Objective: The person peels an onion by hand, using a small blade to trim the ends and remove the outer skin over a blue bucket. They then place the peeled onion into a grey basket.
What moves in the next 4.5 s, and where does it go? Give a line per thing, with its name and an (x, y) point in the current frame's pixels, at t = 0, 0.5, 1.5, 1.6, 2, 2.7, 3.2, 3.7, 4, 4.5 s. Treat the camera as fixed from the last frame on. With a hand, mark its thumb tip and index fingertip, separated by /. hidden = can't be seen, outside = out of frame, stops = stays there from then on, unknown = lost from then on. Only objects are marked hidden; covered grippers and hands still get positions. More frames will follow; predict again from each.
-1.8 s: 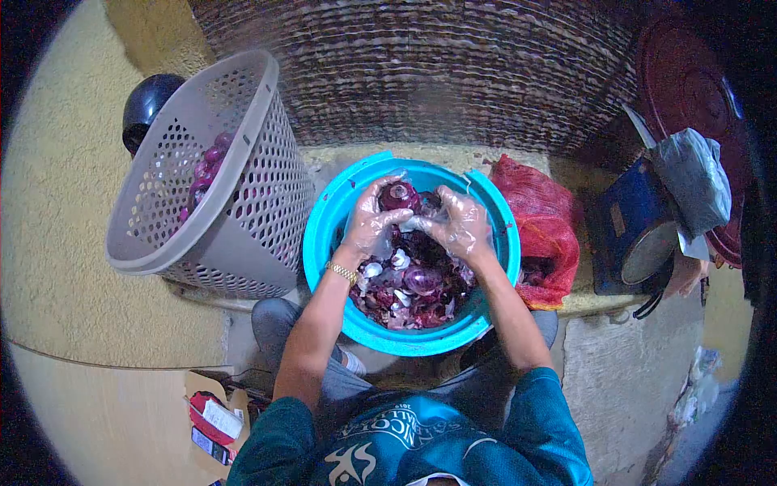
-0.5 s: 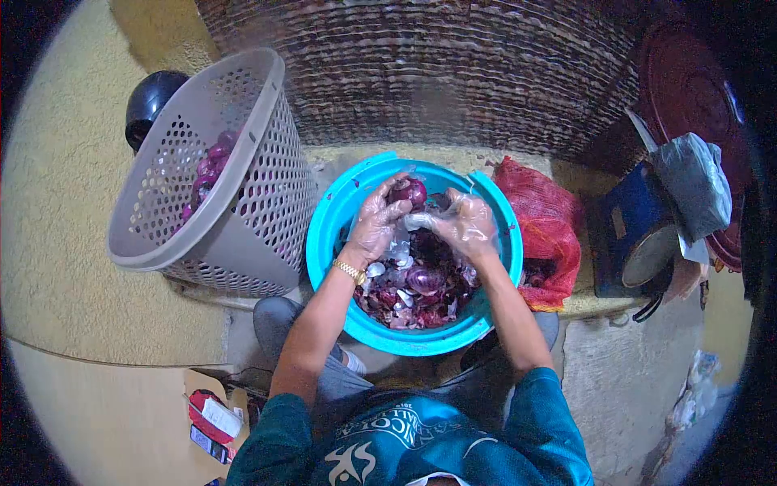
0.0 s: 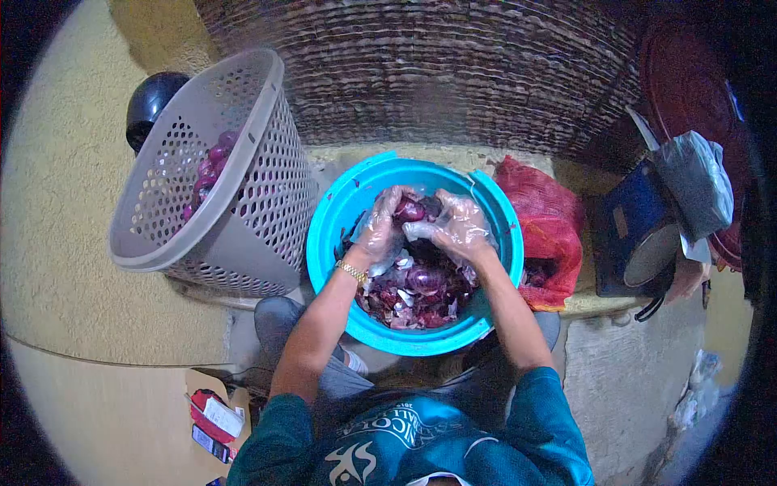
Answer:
small red onion: (409, 210) (408, 215) (390, 203) (390, 203) (400, 210) (403, 213) (402, 214) (382, 204) (382, 195) (391, 192)
left hand: (394, 189)/(413, 194) (400, 196)/(415, 202) (368, 178)/(396, 192) (368, 178)/(396, 193) (383, 180)/(413, 195) (390, 183)/(413, 201) (384, 181)/(411, 197) (358, 181)/(392, 191) (358, 180)/(391, 187) (410, 205)/(393, 174)
right hand: (411, 232)/(435, 213) (405, 234)/(426, 210) (406, 259)/(422, 247) (406, 248)/(424, 239) (410, 235)/(436, 216) (408, 230)/(427, 217) (403, 250)/(425, 235) (406, 258)/(419, 241) (408, 244)/(427, 235) (442, 230)/(451, 217)

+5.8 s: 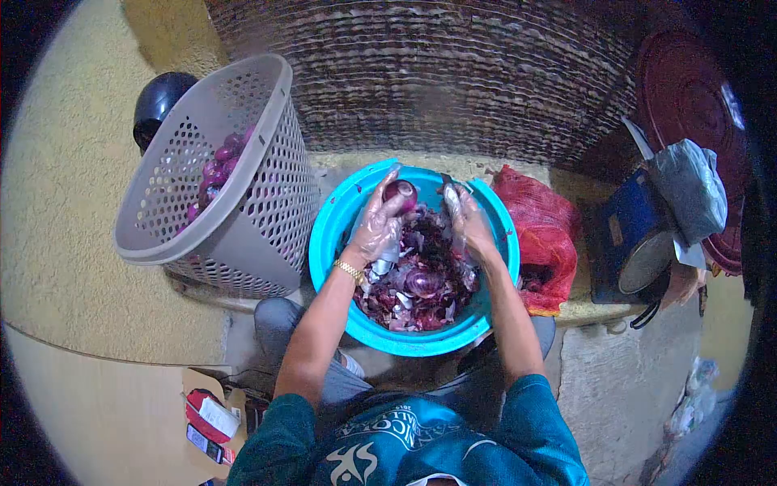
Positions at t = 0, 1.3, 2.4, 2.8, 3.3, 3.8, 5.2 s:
small red onion: (399, 197) (405, 223) (404, 215) (404, 210) stops
pink utility knife: (453, 194) (444, 227) stops
left hand: (403, 200)/(401, 179) (397, 195)/(415, 211) (394, 192)/(410, 202) (391, 191)/(405, 196) (391, 189)/(409, 192) (393, 191)/(408, 194) (398, 193)/(406, 183)
right hand: (448, 197)/(451, 188) (412, 245)/(441, 224) (409, 237)/(443, 225) (405, 234)/(437, 218) (408, 233)/(438, 219) (412, 230)/(442, 219) (411, 223)/(441, 218)

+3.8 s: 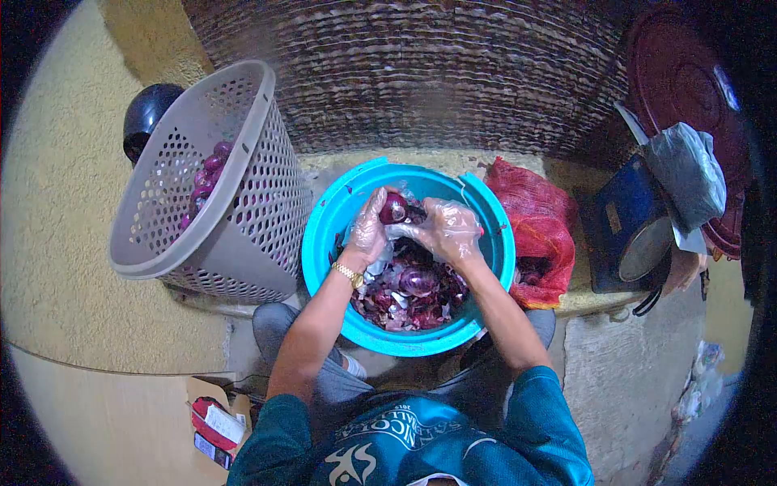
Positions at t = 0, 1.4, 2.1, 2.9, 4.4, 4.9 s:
right hand: (403, 229)/(433, 217) (401, 222)/(432, 215) (401, 222)/(432, 214) (400, 221)/(432, 217) (400, 217)/(430, 216) (401, 214)/(427, 215)

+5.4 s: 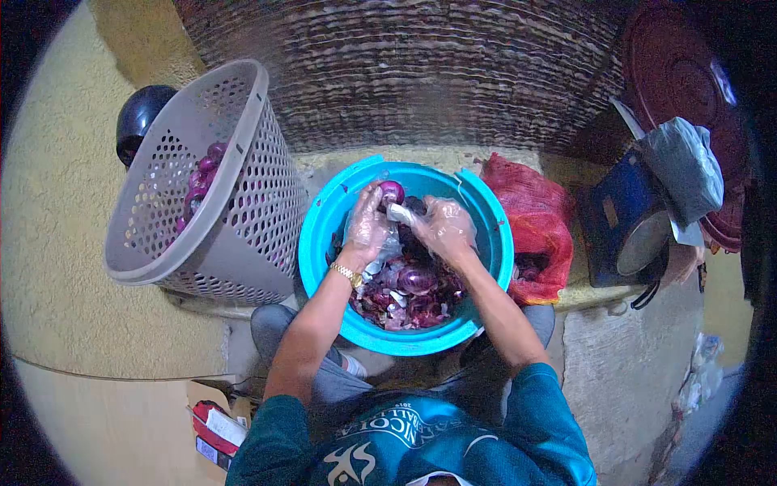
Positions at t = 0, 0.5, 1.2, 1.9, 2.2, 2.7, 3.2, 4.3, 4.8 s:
small red onion: (390, 196) (397, 197) (398, 197) (388, 206) (382, 203) (312, 131) hidden hidden hidden
pink utility knife: (431, 214) (433, 213) (436, 223) (443, 230) (455, 233) hidden hidden (415, 222) (414, 218)
left hand: (378, 191)/(384, 182) (388, 193)/(393, 182) (385, 191)/(394, 182) (377, 188)/(387, 191) (391, 201)/(384, 187) (328, 125)/(300, 103) (300, 133)/(307, 97) (412, 246)/(413, 227) (417, 241)/(418, 224)
right hand: (400, 214)/(426, 215) (399, 215)/(425, 210) (399, 225)/(414, 221) (400, 244)/(423, 232) (407, 249)/(435, 228) (434, 229)/(434, 216) (426, 224)/(434, 219) (535, 250)/(542, 245) (531, 239)/(542, 243)

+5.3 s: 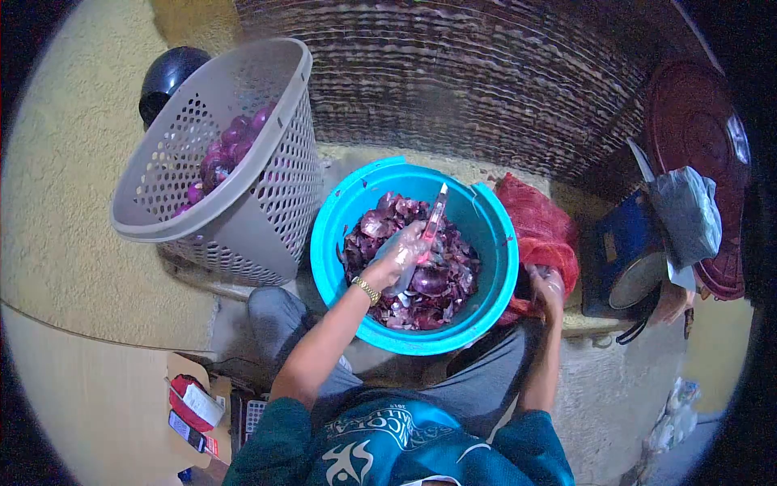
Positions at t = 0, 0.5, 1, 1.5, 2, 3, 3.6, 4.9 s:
large red onion: hidden (543, 284) (526, 254) (448, 226) (433, 224) (414, 213) (410, 212) (404, 213)
pink utility knife: (433, 224) (432, 214) (436, 209) (436, 207) (457, 211) (446, 221) (462, 204) (448, 211)
left hand: (433, 243)/(433, 229) (429, 232)/(431, 224) (433, 227)/(434, 222) (433, 226)/(438, 222) (434, 222)/(430, 208) (413, 215)/(418, 201) (412, 211)/(413, 193) (391, 187)/(411, 195)
right hand: (528, 266)/(534, 273) (555, 271)/(549, 271) (530, 255)/(543, 235) (467, 193)/(434, 208) (465, 196)/(448, 201) (449, 190)/(435, 214) (453, 197)/(445, 203) (419, 221)/(441, 207)

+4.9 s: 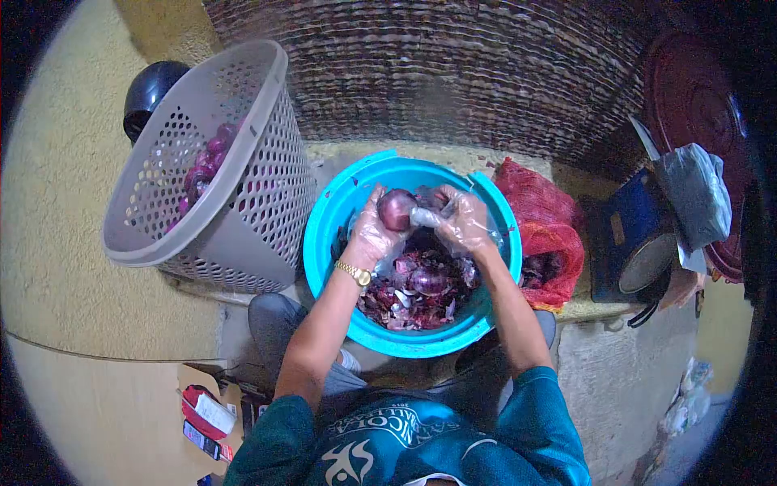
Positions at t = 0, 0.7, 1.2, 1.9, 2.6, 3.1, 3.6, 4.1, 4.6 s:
right hand: (412, 219)/(436, 200) (417, 211)/(435, 204) (407, 230)/(433, 210) (414, 229)/(437, 207) (406, 209)/(427, 216) (409, 215)/(430, 211) (418, 208)/(426, 206) (422, 198)/(427, 209) (414, 199)/(418, 212)

